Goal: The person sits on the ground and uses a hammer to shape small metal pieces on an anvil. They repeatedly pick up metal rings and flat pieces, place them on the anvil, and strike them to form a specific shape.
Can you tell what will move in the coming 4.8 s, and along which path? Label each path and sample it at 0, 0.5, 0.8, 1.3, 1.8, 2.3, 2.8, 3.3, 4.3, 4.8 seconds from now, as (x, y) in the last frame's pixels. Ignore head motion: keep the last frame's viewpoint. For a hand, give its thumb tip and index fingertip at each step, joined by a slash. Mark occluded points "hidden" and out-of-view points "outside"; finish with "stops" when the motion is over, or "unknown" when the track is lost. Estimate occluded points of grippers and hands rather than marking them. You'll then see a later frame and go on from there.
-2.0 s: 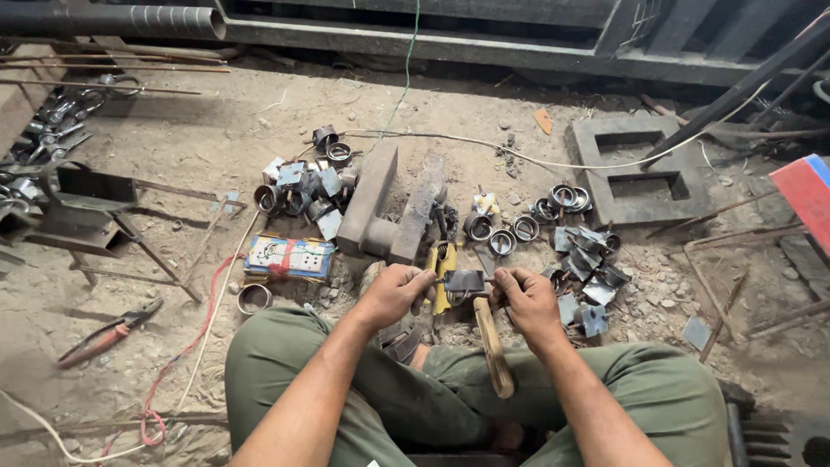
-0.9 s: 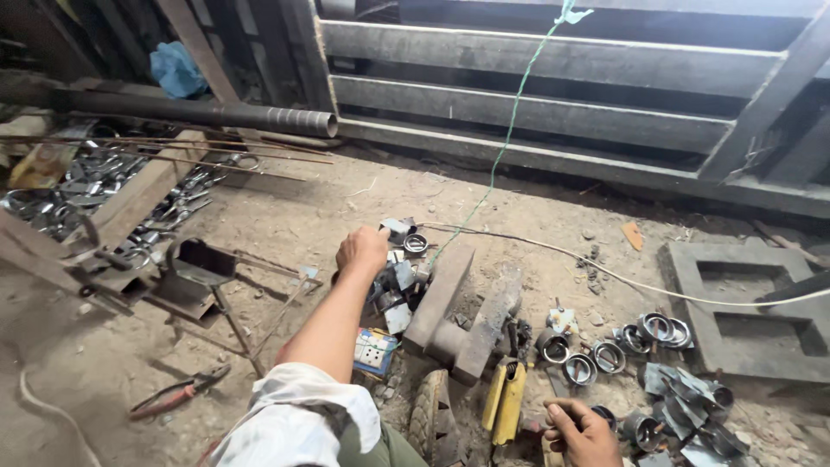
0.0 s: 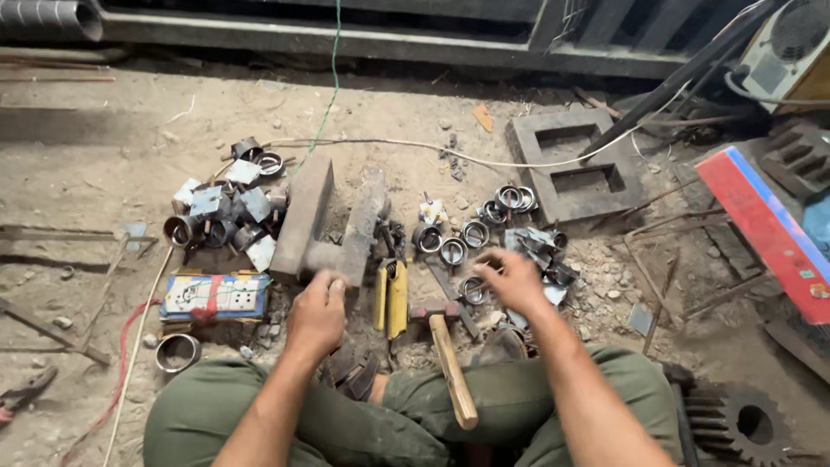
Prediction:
metal ring with square plate and pin: (476, 291) (470, 288) (468, 278) (438, 274) (398, 362) (403, 350) (417, 324) (424, 318) (418, 319) (418, 322)
left hand: (343, 283)/(344, 286) (363, 283)/(360, 273) (362, 281)/(360, 273) (374, 288)/(370, 278) (409, 318)/(400, 306) (391, 312)/(393, 308) (391, 302)/(400, 309) (393, 299)/(399, 315) (387, 294)/(389, 324) (388, 293)/(390, 327)
right hand: (477, 270)/(477, 263) (479, 308)/(475, 273) (475, 300)/(478, 265) (450, 277)/(463, 256) (429, 332)/(443, 286) (473, 307)/(471, 285) (471, 301)/(468, 291) (470, 300)/(466, 293) (468, 297)/(463, 302) (467, 297)/(464, 305)

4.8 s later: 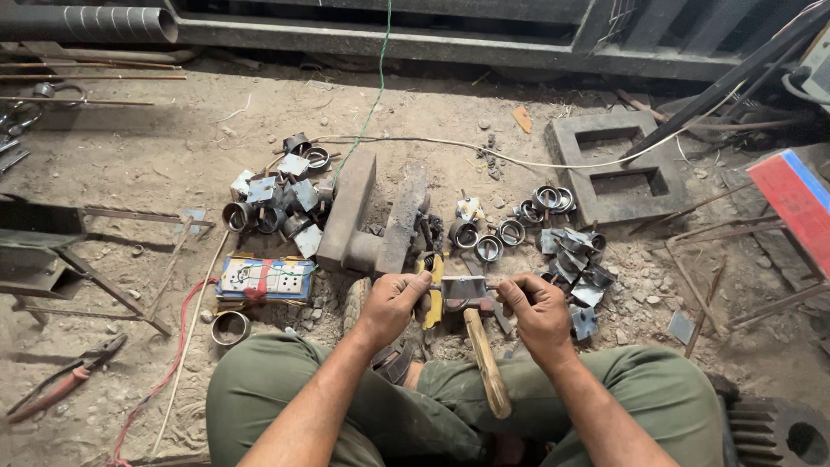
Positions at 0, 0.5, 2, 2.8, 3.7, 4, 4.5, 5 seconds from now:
metal ring with square plate and pin: (463, 288) (462, 288) (403, 251) stops
hammer with wooden handle: (485, 354) (485, 354) (490, 352) (493, 309) (436, 279) (436, 272) (435, 268) (432, 265)
left hand: (427, 275)/(427, 308) (426, 276)/(427, 308) (381, 256)/(387, 270) (378, 255)/(382, 269) (386, 259)/(379, 263) stops
right hand: (504, 285)/(499, 293) (503, 285)/(499, 293) (469, 345)/(490, 323) (481, 293)/(478, 297) (428, 260)/(431, 276) (430, 254)/(434, 272) (425, 252)/(432, 273) (422, 248)/(430, 268)

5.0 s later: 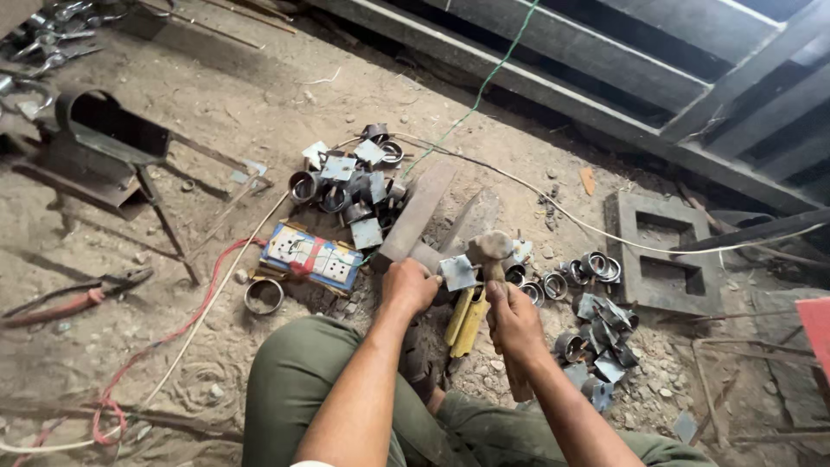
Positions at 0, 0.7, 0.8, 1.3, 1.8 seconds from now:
hammer with wooden handle: (503, 305) (489, 294) (492, 295) (487, 296) (483, 292)
right hand: (490, 283)/(489, 304) (472, 278)/(478, 293) stops

